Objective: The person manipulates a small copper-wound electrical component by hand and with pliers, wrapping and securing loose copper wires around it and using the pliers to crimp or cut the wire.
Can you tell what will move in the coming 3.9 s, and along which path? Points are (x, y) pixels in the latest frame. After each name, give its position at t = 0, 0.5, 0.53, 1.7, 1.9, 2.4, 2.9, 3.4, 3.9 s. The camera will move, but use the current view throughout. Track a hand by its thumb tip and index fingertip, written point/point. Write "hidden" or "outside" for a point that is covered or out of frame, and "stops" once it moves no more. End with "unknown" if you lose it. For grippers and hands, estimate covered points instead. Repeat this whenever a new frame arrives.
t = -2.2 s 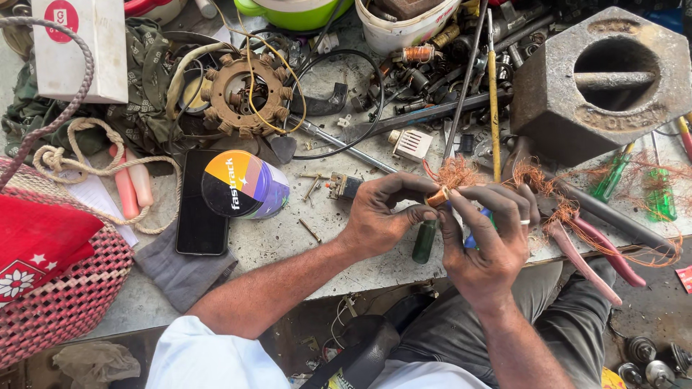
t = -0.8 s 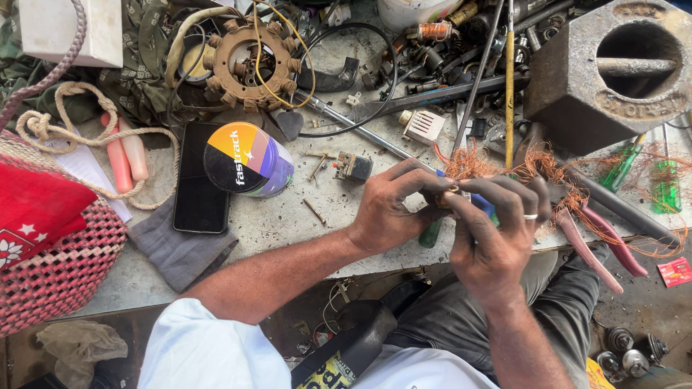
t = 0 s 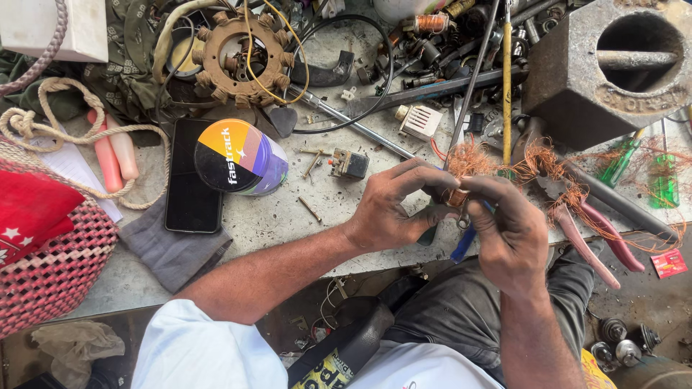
small copper-wound coil: (456, 198) (461, 191) (460, 193) (455, 208) (451, 203) (455, 199) (438, 183) (434, 182) (432, 170)
pliers with pink and red handles: (572, 211) (572, 211) (572, 211) (572, 211) (572, 211) (572, 211) (572, 211) (572, 211) (621, 218)
left hand: (450, 214)/(458, 184) (450, 215)/(457, 187) (451, 214)/(457, 186) (447, 213)/(454, 197) (446, 212)/(450, 196) (450, 212)/(463, 189) (444, 201)/(440, 181) (442, 195)/(428, 180) (442, 184)/(434, 162)
right hand: (468, 203)/(468, 185) (465, 203)/(475, 196) (464, 204)/(472, 197) (468, 202)/(474, 187) (463, 201)/(469, 184) (470, 201)/(480, 185) (549, 216)/(555, 206) (590, 294)/(621, 297) outside

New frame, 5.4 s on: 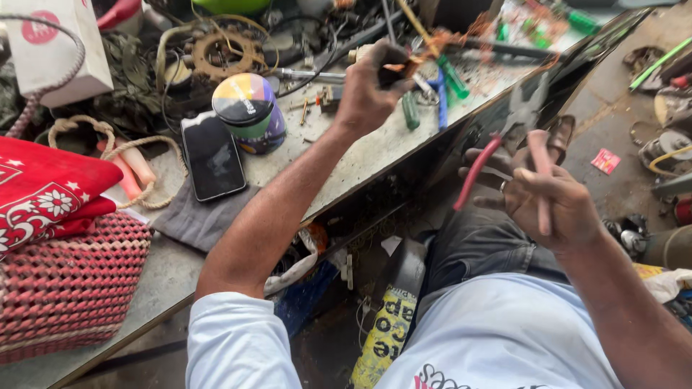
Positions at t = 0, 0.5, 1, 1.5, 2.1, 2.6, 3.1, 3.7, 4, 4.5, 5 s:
small copper-wound coil: (409, 67) (422, 68) (420, 65) (421, 59) (419, 59) (421, 61) (410, 63) (434, 68) (430, 62) (436, 70) (436, 74)
pliers with pink and red handles: (516, 138) (486, 133) (471, 126) (472, 95) (470, 93) (469, 98) (470, 102) (483, 101) (483, 107) (490, 102) (492, 108)
left hand: (413, 80)/(406, 63) (426, 83)/(424, 63) (416, 73)/(420, 57) (416, 72)/(418, 56) (417, 69)/(417, 58) (421, 74)/(423, 58) (414, 66)/(422, 44) (426, 68)/(445, 63) (430, 72)/(436, 51) (441, 88)/(441, 61) (437, 87)/(440, 63)
right hand: (524, 176)/(513, 158) (472, 181)/(470, 169) (462, 170)/(463, 154) (482, 128)/(479, 115) (480, 124)/(477, 105) (472, 118)/(488, 113) (472, 121)/(481, 106) (459, 134)/(457, 129) (479, 125)/(486, 100) (487, 123)/(494, 101) (491, 129)/(497, 101)

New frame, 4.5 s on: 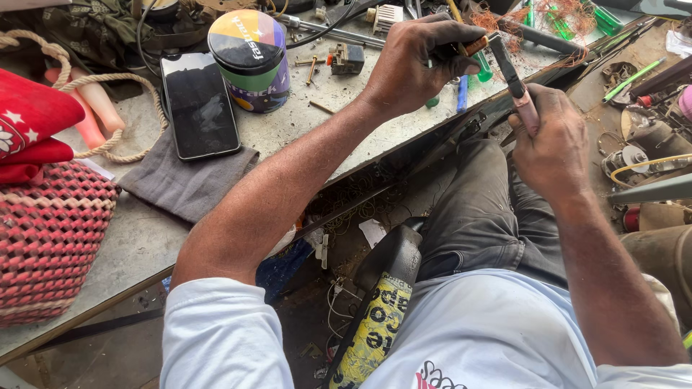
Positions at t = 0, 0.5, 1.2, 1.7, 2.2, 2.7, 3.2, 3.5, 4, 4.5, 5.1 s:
small copper-wound coil: (475, 45) (473, 51) (471, 73) (471, 80) hidden hidden hidden hidden hidden hidden hidden
pliers with pink and red handles: (518, 93) (520, 99) (544, 102) (536, 113) (514, 118) (503, 105) (518, 100) (521, 101) (517, 105) (514, 106) (494, 115)
tangle of thin copper wire: (484, 21) (484, 21) (484, 21) (484, 21) (495, 43) (454, 68) (467, 55) (465, 55) (459, 64) (459, 66) (466, 74)
left hand: (477, 68)/(483, 37) (470, 66)/(481, 39) (469, 76)/(483, 62) (466, 75)/(479, 70) (468, 45)/(456, 62) (453, 14)/(463, 28) (465, 23)/(482, 18) (471, 25)/(488, 15) (474, 38)/(483, 26) (475, 30)/(487, 27) (475, 29)/(444, 66)
right hand: (512, 115)/(524, 92) (516, 122)/(527, 93) (566, 127)/(561, 98) (571, 138)/(576, 126) (529, 140)/(521, 134) (496, 137)/(499, 131) (508, 131)/(510, 124) (511, 136)/(509, 133) (511, 134)/(507, 139) (507, 134)/(504, 150) (485, 144)/(491, 142)

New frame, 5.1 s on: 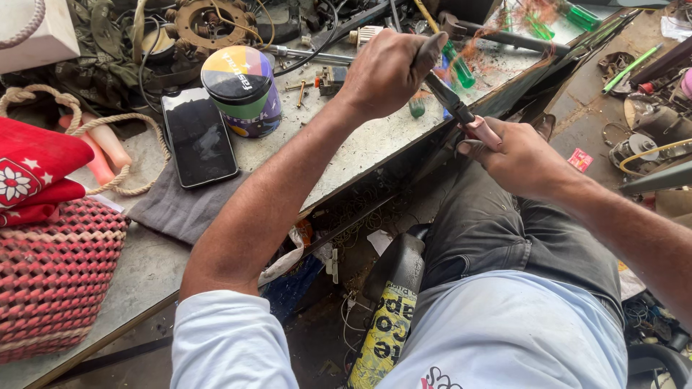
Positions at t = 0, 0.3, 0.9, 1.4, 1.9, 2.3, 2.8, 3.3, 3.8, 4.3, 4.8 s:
small copper-wound coil: hidden hidden (403, 43) (425, 52) (424, 54) (422, 56) (421, 58) (428, 43) (435, 49) (440, 48) (445, 47)
pliers with pink and red handles: (468, 121) (465, 125) (481, 104) (469, 123) (473, 128) (475, 148) (490, 128) (492, 129) (490, 108) (490, 108) (499, 109)
tangle of thin copper wire: (435, 86) (418, 100) (419, 85) (421, 90) (422, 92) (425, 84) (432, 97) (430, 96) (436, 100) stops
left hand: (437, 46)/(416, 81) (432, 43)/(414, 72) (390, 14)/(411, 41) (417, 41)/(437, 43) (427, 59)/(445, 36) (419, 38)/(446, 32) (447, 96)/(453, 55) (429, 55)/(436, 30) (438, 56)/(449, 51) (440, 49)/(466, 44) (444, 54)/(464, 40)
right hand: (462, 148)/(469, 146) (470, 153)/(457, 138) (475, 133)/(468, 146) (471, 159)/(460, 161) (477, 160)/(465, 164) (480, 177)/(483, 187) (492, 164)/(486, 167) (493, 159)/(487, 162) (486, 137)/(486, 143) (486, 136)/(486, 143) (502, 138)/(490, 138)

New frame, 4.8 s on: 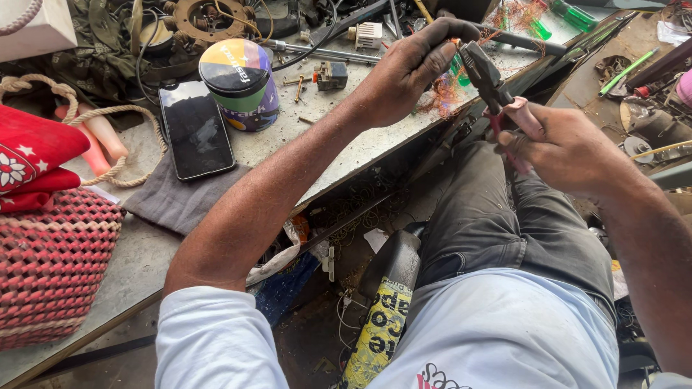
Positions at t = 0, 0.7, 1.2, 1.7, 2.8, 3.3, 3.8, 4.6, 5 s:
small copper-wound coil: (453, 44) (439, 53) (439, 59) (446, 52) (425, 28) (450, 34) (442, 33) (455, 39) (455, 49)
pliers with pink and red handles: (505, 108) (505, 111) (503, 115) (494, 127) (495, 102) (483, 108) (503, 99) (508, 61) (509, 66)
tangle of thin copper wire: (443, 95) (433, 102) (431, 102) (442, 109) (436, 72) (442, 79) (446, 89) (451, 96) (454, 101)
left hand: (452, 51)/(472, 37) (452, 61)/(448, 49) (446, 67)/(448, 47) (459, 62)/(453, 57) (409, 3)/(439, 27) (435, 29)/(460, 17) (429, 27)/(458, 27) (443, 41)/(464, 28) (446, 48)/(468, 36)
right hand: (508, 137)/(496, 137) (503, 141)/(509, 130) (497, 149)/(510, 145) (478, 150)/(475, 157) (484, 132)/(476, 133) (473, 141)/(469, 145) (494, 119)/(494, 125) (506, 87)/(541, 29) (509, 83)/(543, 43)

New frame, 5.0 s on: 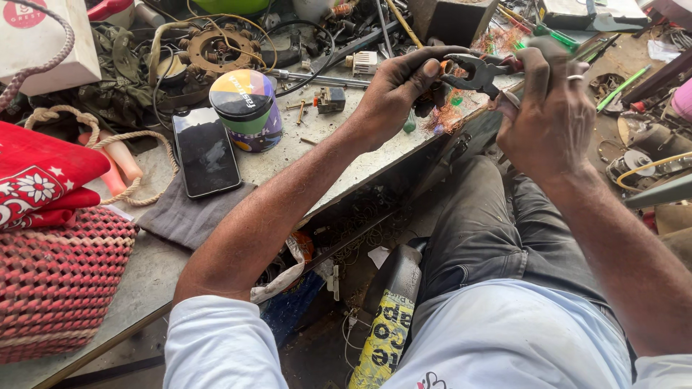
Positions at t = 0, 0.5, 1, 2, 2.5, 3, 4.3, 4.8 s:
small copper-wound coil: (444, 68) (445, 67) (443, 72) (400, 45) (403, 52) hidden (394, 82) (398, 83)
pliers with pink and red handles: (497, 81) (498, 82) (500, 84) (503, 94) (462, 57) (361, 45) (350, 69) (350, 69)
tangle of thin copper wire: (447, 116) (454, 113) (455, 116) (415, 100) (427, 106) (426, 144) (433, 76) (431, 70)
left hand: (435, 68)/(456, 56) (436, 68)/(457, 45) (446, 100)/(457, 56) (408, 52)/(412, 38) (416, 72)/(411, 41) (439, 124)/(450, 97) (400, 98)/(392, 77) (399, 99)/(394, 82)
right hand: (499, 97)/(527, 60) (497, 101)/(531, 49) (502, 95)/(525, 63) (484, 115)/(499, 77) (451, 85)/(465, 76) (360, 66)/(385, 28) (437, 72)/(436, 79) (450, 52)/(449, 58)

